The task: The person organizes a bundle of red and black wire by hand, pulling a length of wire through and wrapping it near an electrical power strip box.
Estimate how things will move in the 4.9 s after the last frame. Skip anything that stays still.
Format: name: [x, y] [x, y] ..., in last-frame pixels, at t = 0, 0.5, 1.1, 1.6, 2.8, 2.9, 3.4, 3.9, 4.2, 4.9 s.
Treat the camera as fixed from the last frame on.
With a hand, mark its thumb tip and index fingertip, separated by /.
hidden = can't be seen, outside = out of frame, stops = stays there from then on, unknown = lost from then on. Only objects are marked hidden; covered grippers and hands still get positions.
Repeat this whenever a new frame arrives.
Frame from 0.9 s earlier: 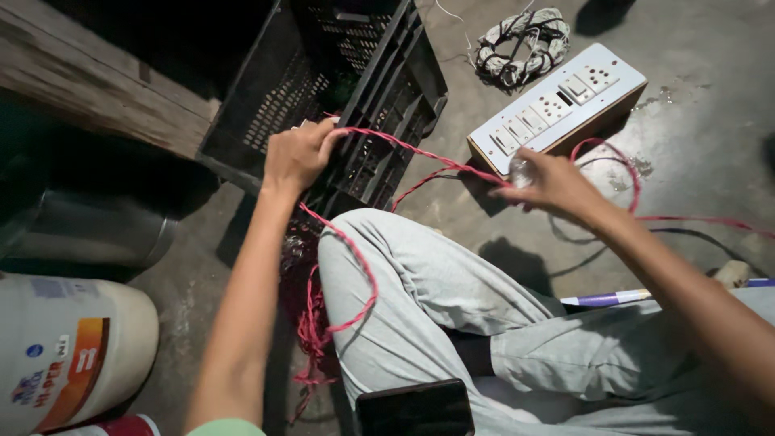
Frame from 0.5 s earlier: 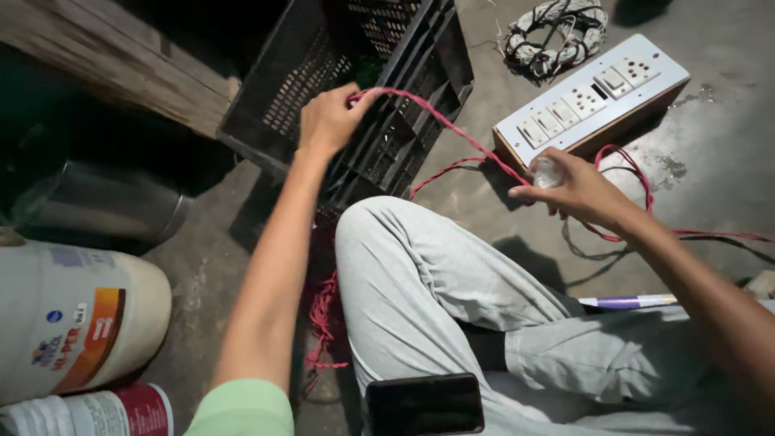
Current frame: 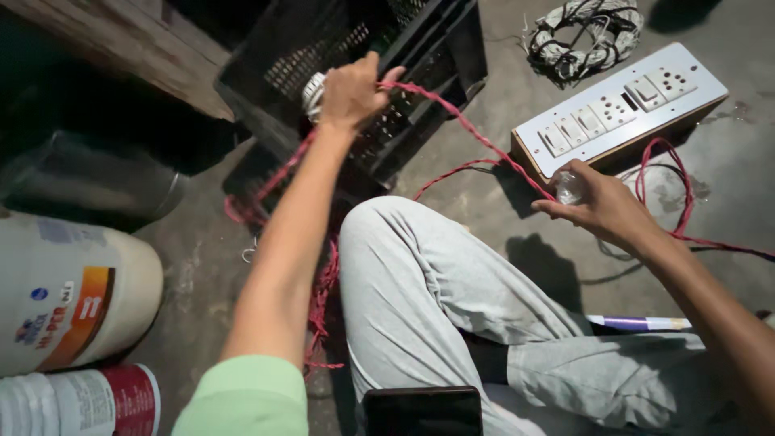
red twisted wire: [460, 116] [473, 127] [554, 194] [579, 192] [578, 136] [573, 110] [582, 161] [591, 139] [556, 106] [568, 182]
black plastic crate: [354, 75] [342, 73] stops
small clear bulb: [567, 187] [566, 184] [608, 163] hidden hidden hidden hidden hidden hidden hidden
left hand: [399, 69]/[371, 73] [407, 122]/[373, 49] [550, 204]/[562, 204] [566, 183]/[572, 193] [537, 120]/[536, 116] [507, 89]/[497, 85] [477, 193]/[482, 184] [532, 132]/[536, 129] [446, 81]/[447, 92] [560, 182]/[559, 169]
right hand: [539, 212]/[558, 183] [536, 206]/[557, 177] [578, 167]/[583, 162] [626, 150]/[607, 158] [606, 182]/[610, 174] [628, 182]/[631, 175] [701, 173]/[736, 169] [615, 187]/[644, 171] [642, 178]/[666, 166] [581, 202]/[592, 190]

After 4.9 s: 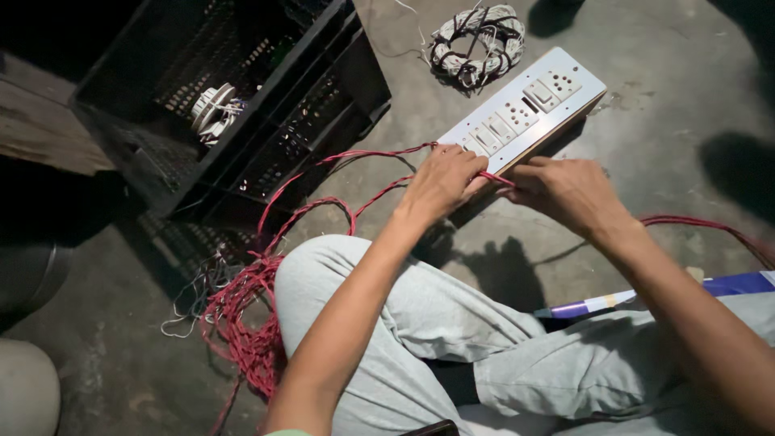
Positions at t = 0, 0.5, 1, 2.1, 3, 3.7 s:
red twisted wire: [495, 179] [492, 147] [477, 113] [552, 175] [535, 185] [426, 188]
small clear bulb: hidden hidden hidden [584, 160] hidden [568, 181]
left hand: [488, 180]/[484, 167] [460, 128]/[450, 139] [340, 99]/[349, 96] [527, 183]/[526, 185] [535, 194]/[537, 152] [301, 178]/[290, 185]
right hand: [510, 197]/[517, 183] [514, 188]/[520, 166] [586, 214]/[600, 204] [563, 167]/[588, 166] [551, 198]/[558, 179] [560, 200]/[574, 187]

